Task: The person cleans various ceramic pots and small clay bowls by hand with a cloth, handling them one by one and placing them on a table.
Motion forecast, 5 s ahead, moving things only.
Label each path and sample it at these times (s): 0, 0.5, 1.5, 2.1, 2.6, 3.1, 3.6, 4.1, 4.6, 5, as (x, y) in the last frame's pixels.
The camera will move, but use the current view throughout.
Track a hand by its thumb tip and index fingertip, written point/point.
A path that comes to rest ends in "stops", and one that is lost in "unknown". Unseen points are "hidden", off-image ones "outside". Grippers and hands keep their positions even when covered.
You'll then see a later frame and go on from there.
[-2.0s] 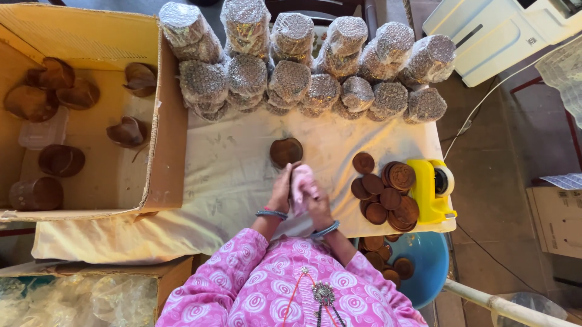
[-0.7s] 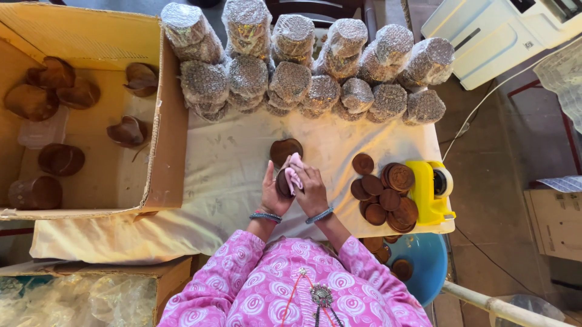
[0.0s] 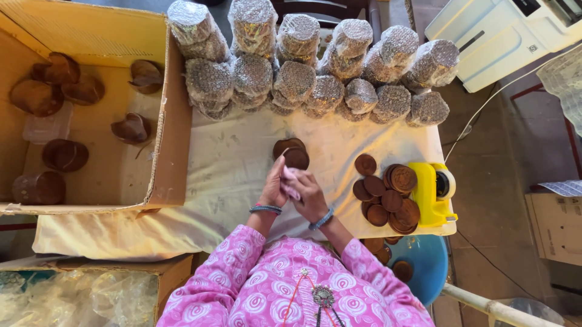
pink cloth: (290, 182) (295, 179) (290, 178) (285, 178) (323, 193) (332, 194) (321, 193) (329, 192) (340, 190) (308, 173)
round brown clay lid: (296, 160) (287, 173) hidden (282, 182) (288, 154) stops
round brown clay lid: (374, 185) (374, 185) (374, 185) (374, 185) (374, 185) (374, 185) (378, 186) (377, 181) (312, 177) (295, 179)
left hand: (281, 158)/(289, 161) (283, 159)/(295, 153) (277, 162)/(293, 169) (277, 163)/(292, 161) (284, 156)/(280, 149) (289, 160)/(290, 158) (379, 199)/(382, 172) (377, 193)/(378, 169) (293, 160)/(318, 158) (284, 165)/(302, 157)
right hand: (294, 192)/(285, 178) (297, 184)/(297, 166) (294, 183)/(293, 165) (285, 189)/(282, 170) (324, 195)/(325, 183) (330, 193)/(331, 183) (325, 201)/(325, 199) (321, 205)/(322, 197) (340, 197)/(344, 181) (308, 182)/(308, 160)

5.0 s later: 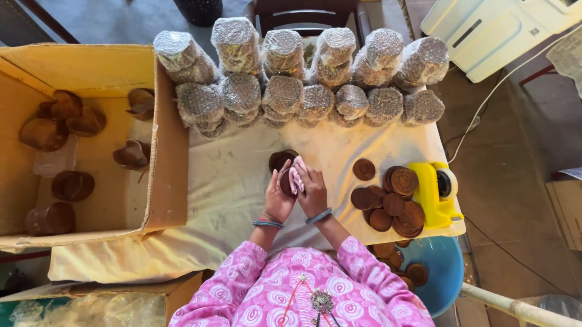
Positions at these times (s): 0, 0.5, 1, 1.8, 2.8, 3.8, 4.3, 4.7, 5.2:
pink cloth: (296, 175) (288, 171) (286, 180) (279, 188) (280, 187) (280, 185) (284, 169) (293, 201) (338, 205)
round brown clay lid: (286, 182) (279, 184) (278, 187) (275, 189) (276, 187) (277, 187) (281, 181) (284, 177) (285, 162)
left hand: (274, 169)/(291, 160) (266, 173)/(279, 162) (267, 173)/(288, 168) (266, 173)/(287, 172) (267, 172)/(283, 165) (270, 175)/(286, 170) (273, 156)/(292, 155) (278, 171)/(285, 165) (274, 159)/(273, 150)
right hand: (298, 184)/(295, 162) (287, 179)/(284, 159) (290, 192)/(284, 172) (282, 198)/(276, 180) (283, 195)/(277, 178) (281, 192)/(277, 172) (286, 180)/(283, 160) (298, 207)/(292, 193) (338, 200)/(340, 193)

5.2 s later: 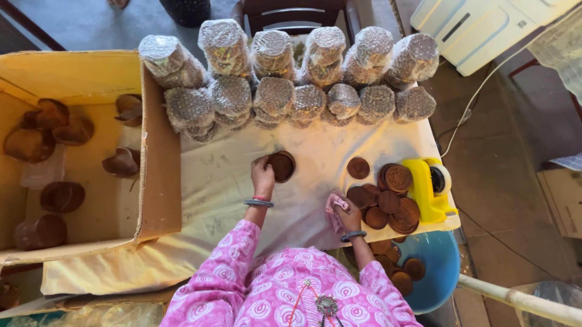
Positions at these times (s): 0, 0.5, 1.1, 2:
pink cloth: (336, 208) (339, 207) (339, 211) (277, 172)
round brown clay lid: (358, 168) (368, 163) (355, 161) (269, 171)
left hand: (269, 164)/(267, 155) (360, 171)/(360, 154) (355, 165)/(352, 163) (263, 161)/(279, 152)
right hand: (335, 203)/(337, 195) (337, 204)/(337, 197) (338, 210)/(339, 200) (275, 174)/(274, 158)

